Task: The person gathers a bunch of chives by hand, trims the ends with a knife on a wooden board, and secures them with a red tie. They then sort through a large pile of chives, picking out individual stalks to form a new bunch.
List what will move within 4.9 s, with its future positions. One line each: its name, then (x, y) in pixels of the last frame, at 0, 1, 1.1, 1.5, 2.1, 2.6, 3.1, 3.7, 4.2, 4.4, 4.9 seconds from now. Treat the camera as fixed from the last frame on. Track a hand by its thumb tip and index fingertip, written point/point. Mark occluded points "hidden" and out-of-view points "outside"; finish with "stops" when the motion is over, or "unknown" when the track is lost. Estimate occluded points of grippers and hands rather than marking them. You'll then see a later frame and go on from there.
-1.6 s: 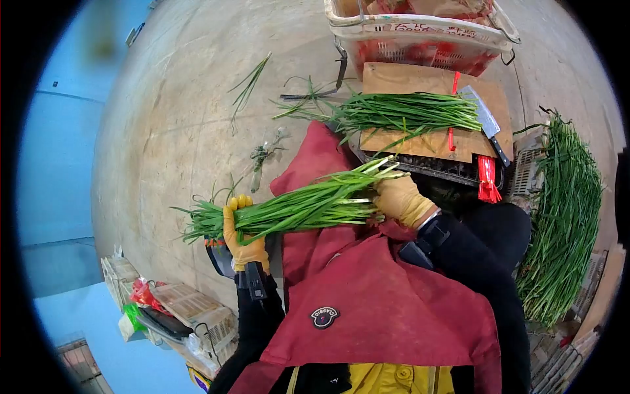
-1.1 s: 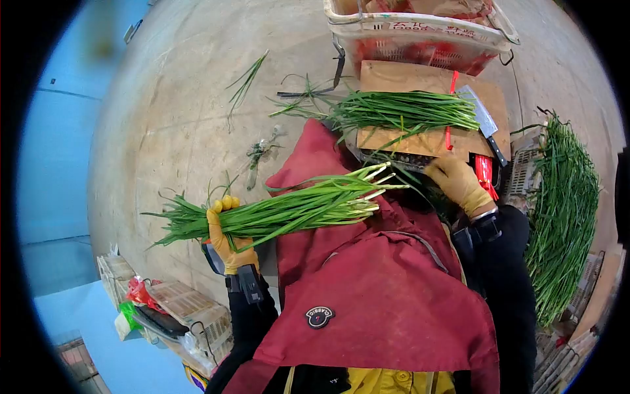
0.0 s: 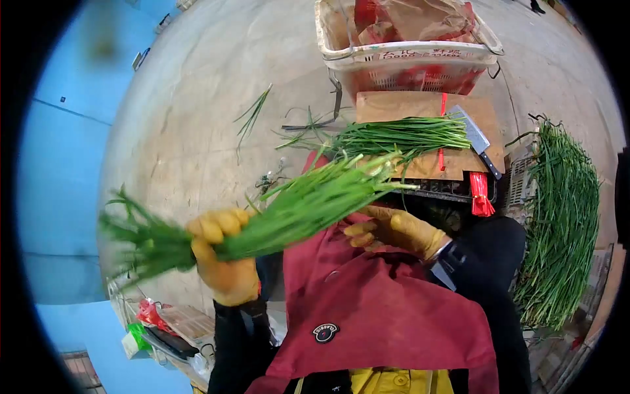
bunch of green chives: (271, 225) (325, 240) (325, 237) (326, 233) (337, 226) (337, 235) (345, 240) (361, 226) (364, 235) stops
left hand: (201, 244)/(220, 247) (306, 228)/(302, 212) (312, 226)/(309, 214) (303, 202)/(304, 203) (338, 183)/(342, 185) (356, 186)/(353, 184) (381, 184)/(372, 138) (365, 237)/(377, 217) (371, 260)/(379, 245) (372, 253)/(379, 237) (359, 239)/(369, 230)
right hand: (390, 213)/(359, 217) (366, 172)/(348, 174) (363, 169)/(343, 172) (367, 169)/(338, 168) (373, 178)/(355, 173) (371, 182)/(362, 169) (368, 184)/(358, 166) (380, 190)/(372, 177) (443, 162)/(436, 163) (411, 195)/(415, 166) (402, 212)/(391, 198)

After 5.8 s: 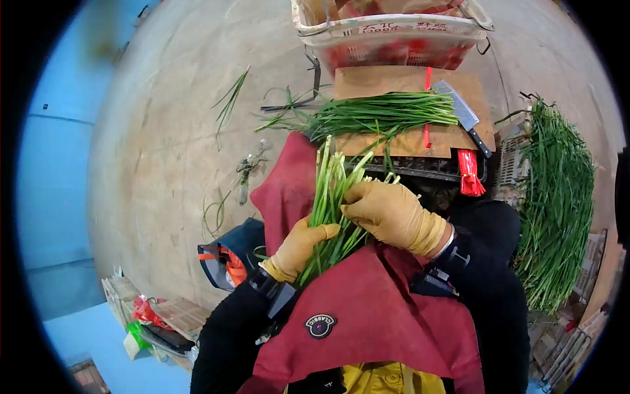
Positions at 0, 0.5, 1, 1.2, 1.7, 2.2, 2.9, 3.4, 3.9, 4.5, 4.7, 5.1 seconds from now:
bunch of green chives: (333, 225) (337, 220) (350, 228) (346, 226) (345, 227) (341, 226) (340, 225) (342, 224) (344, 226) (346, 226) (344, 225) (360, 235)
left hand: (335, 228)/(344, 214) (335, 231)/(343, 212) (353, 259)/(356, 224) (350, 256)/(353, 222) (352, 256)/(354, 219) (349, 255)/(349, 218) (345, 254)/(345, 221) (345, 252)/(349, 221) (350, 250)/(352, 223) (351, 255)/(354, 221) (343, 253)/(349, 225) (357, 257)/(367, 234)
right hand: (361, 216)/(348, 208) (442, 204)/(433, 183) (393, 170)/(388, 160) (431, 165)/(425, 165) (389, 214)/(383, 217) (388, 215)/(379, 228) (446, 166)/(443, 169) (413, 207)/(400, 180) (424, 195)/(426, 193) (406, 196)/(413, 195) (431, 201)/(426, 189) (372, 183)/(359, 162)

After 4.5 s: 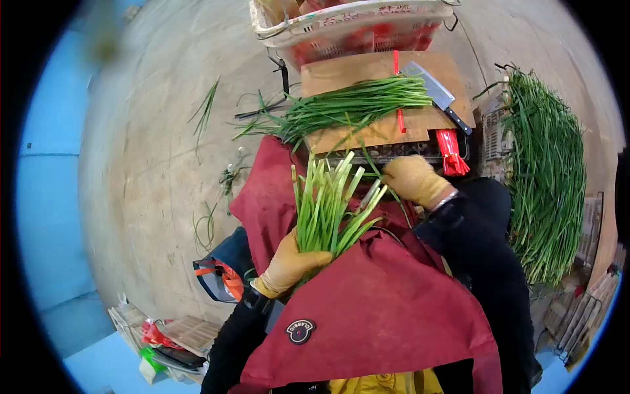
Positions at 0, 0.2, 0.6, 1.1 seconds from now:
bunch of green chives: (323, 227) (322, 225) (337, 234) (334, 231)
left hand: (331, 256)/(331, 220) (324, 254)/(328, 224) (338, 256)/(346, 231) (341, 253)/(349, 225)
right hand: (385, 186)/(392, 184) (412, 187)/(406, 176) (341, 180)/(325, 160) (337, 197)/(339, 188)

